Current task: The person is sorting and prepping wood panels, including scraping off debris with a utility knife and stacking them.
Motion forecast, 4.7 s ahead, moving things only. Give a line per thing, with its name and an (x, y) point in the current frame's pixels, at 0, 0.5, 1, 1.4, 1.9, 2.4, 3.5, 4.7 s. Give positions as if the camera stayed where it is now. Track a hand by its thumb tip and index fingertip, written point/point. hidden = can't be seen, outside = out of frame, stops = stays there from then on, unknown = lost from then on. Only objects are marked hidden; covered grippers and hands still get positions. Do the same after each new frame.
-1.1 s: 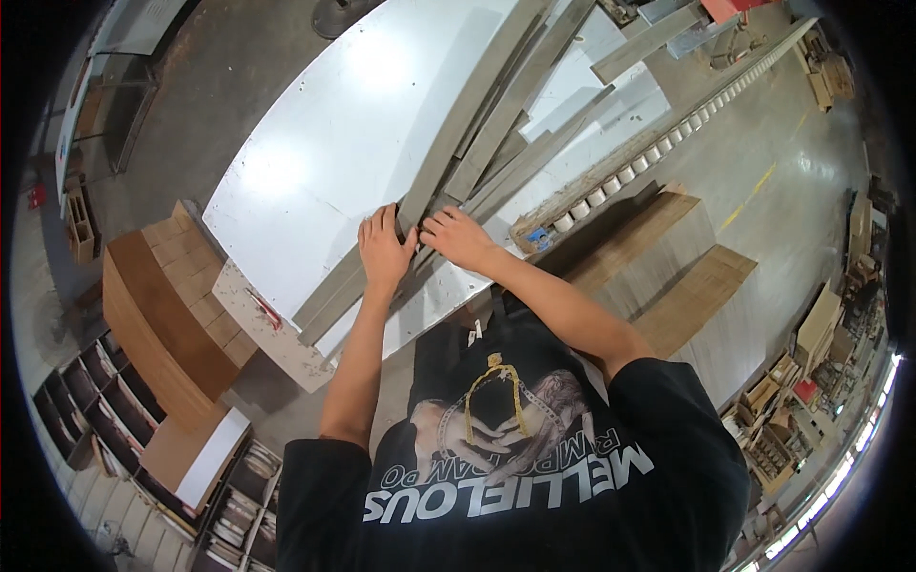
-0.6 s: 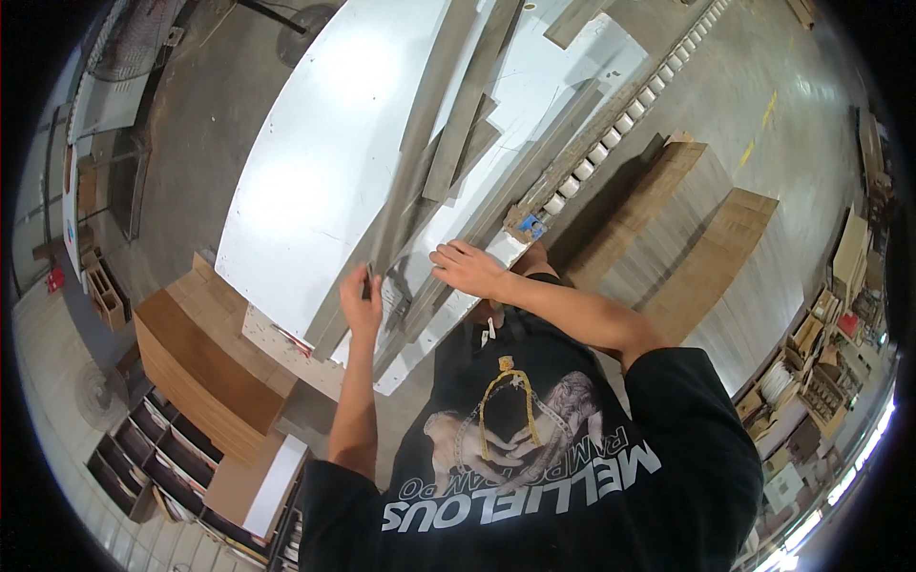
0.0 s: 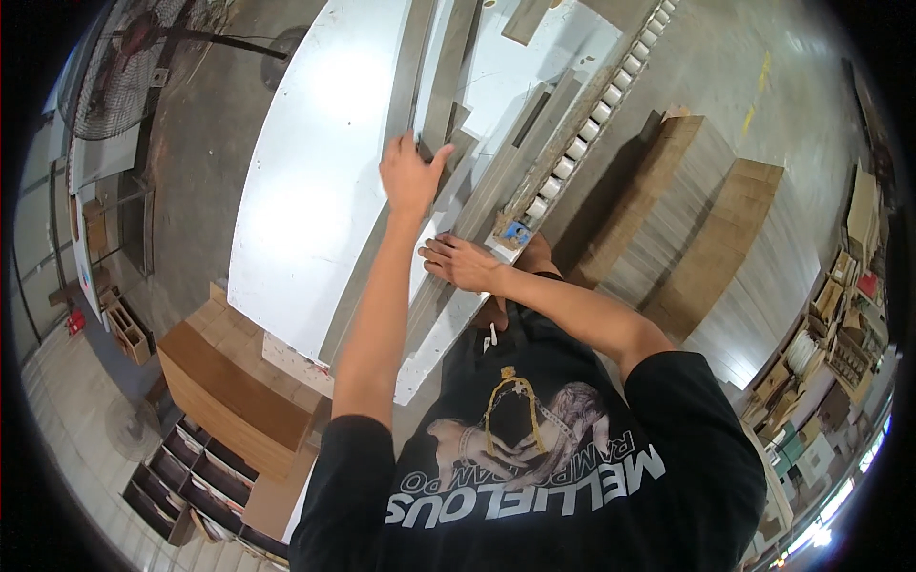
bundle of grey wood strips: (479, 214) (467, 218) (470, 210) (478, 209) (458, 210) (445, 240) (461, 210) (486, 196)
grey wood strip: (527, 19) (527, 19) (527, 19) (510, 55) (462, 162) hidden hidden hidden
left hand: (442, 148)/(411, 133) (386, 298)/(380, 295) (413, 256)/(407, 250) (521, 66)/(502, 73) (390, 308)/(382, 301) (406, 247)/(384, 238) (409, 255)/(405, 251) (517, 49)/(476, 32)
right hand: (443, 270)/(433, 262) (444, 268)/(408, 263) (438, 276)/(418, 262) (431, 277)/(417, 268) (427, 269)/(398, 261) (459, 283)/(420, 255) (436, 261)/(408, 240) (441, 272)/(415, 258)

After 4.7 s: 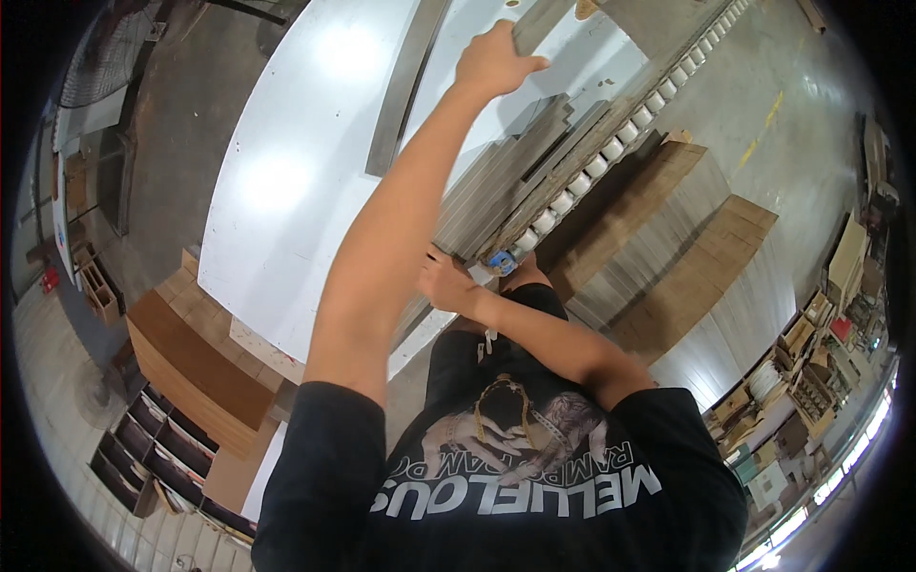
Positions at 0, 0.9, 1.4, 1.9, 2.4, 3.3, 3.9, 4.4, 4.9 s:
bundle of grey wood strips: (479, 207) (465, 203) (462, 214) (414, 285) (414, 275) (437, 245) (444, 250) (439, 256) (403, 284)
long grey wood strip: (405, 79) outside (450, 188) hidden hidden hidden hidden hidden hidden
left hand: (543, 63)/(500, 34) (401, 117)/(370, 100) (357, 300)/(353, 284) (331, 374)/(319, 364) (337, 366)/(327, 350) (339, 363)/(333, 332) (349, 348)/(343, 322) (385, 391)/(384, 383) (435, 368)/(417, 347)
right hand: (424, 280)/(399, 263) (401, 280)/(380, 264) (429, 291)/(380, 276) (449, 291)/(386, 265) (471, 272)/(411, 235) (573, 57)/(579, 55) (576, 62)/(582, 64) (456, 296)/(387, 258) (434, 300)/(361, 274)

